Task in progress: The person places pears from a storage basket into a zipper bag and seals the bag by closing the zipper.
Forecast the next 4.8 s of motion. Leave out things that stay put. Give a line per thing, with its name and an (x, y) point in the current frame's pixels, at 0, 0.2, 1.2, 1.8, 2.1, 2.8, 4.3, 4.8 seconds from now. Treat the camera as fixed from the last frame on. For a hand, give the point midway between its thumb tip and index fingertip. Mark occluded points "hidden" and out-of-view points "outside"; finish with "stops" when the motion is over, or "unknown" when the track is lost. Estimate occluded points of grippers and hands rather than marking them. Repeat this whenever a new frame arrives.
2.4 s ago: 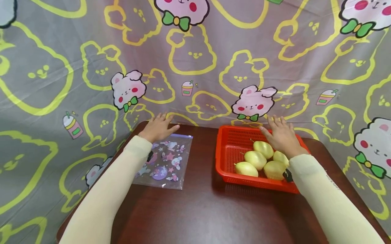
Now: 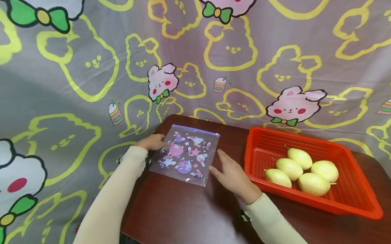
clear zipper bag with cartoon print: (187, 154) (187, 154) (185, 153) (184, 154) (182, 153) (188, 147) (204, 132) (213, 137)
left hand: (166, 140) (168, 137) (168, 133) (166, 130) (166, 125) (167, 116) (174, 120) (184, 122)
right hand: (213, 159) (205, 158) (207, 152) (215, 152) (212, 151) (214, 146) (239, 127) (253, 110)

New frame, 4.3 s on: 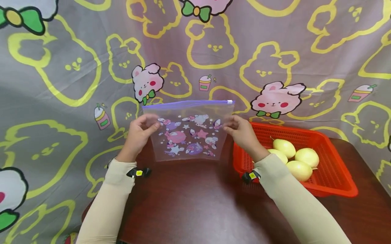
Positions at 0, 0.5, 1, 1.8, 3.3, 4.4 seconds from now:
clear zipper bag with cartoon print: (189, 131) (198, 135) (194, 139) (193, 138) (192, 129) (198, 142)
left hand: (159, 121) (169, 122) (170, 125) (178, 109) (181, 99) (196, 108)
right hand: (223, 124) (236, 107) (208, 111) (203, 113) (217, 140) (227, 167)

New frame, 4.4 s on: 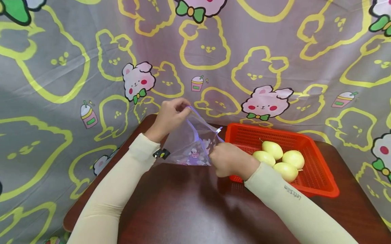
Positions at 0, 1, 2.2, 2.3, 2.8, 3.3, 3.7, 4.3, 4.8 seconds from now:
clear zipper bag with cartoon print: (191, 141) (195, 145) (206, 140) (206, 142) (206, 142) (208, 144) (207, 143) stops
left hand: (190, 108) (204, 123) (198, 115) (199, 117) (198, 120) (204, 122) stops
right hand: (219, 166) (217, 151) (237, 140) (237, 140) (243, 139) (251, 145) (251, 153) (253, 156) (252, 156)

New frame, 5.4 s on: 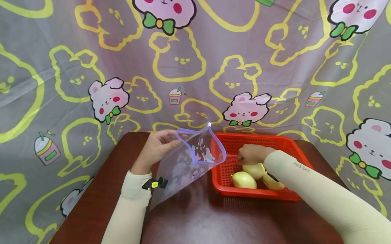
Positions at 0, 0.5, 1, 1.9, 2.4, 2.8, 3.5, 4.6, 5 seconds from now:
yellow pear: (254, 170) (254, 170) (259, 173) (252, 167) (252, 167) (253, 166) (253, 163) (243, 143) (240, 138)
right hand: (241, 165) (249, 166) (252, 166) (248, 164) (251, 164) (252, 162) (253, 157) (244, 133) (239, 127)

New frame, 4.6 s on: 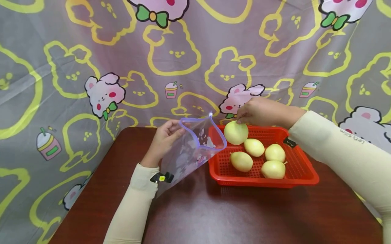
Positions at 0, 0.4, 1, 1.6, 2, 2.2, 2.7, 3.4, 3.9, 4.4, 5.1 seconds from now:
yellow pear: (236, 132) (232, 127) (220, 135) (213, 144) (210, 149) (210, 151) (209, 153) (199, 160) (178, 165) stops
right hand: (239, 124) (233, 118) (221, 126) (212, 136) (211, 141) (211, 141) (211, 143) (212, 152) (215, 151) (221, 148) (227, 146)

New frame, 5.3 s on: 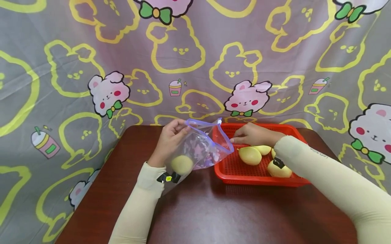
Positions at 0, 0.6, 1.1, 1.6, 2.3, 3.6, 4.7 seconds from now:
yellow pear: (250, 156) (250, 156) (250, 159) (256, 162) (242, 154) (238, 132) (216, 146)
left hand: (190, 128) (191, 129) (192, 131) (193, 130) (193, 130) (194, 129) (198, 130)
right hand: (234, 144) (235, 153) (238, 156) (246, 156) (244, 145) (244, 116) (218, 133)

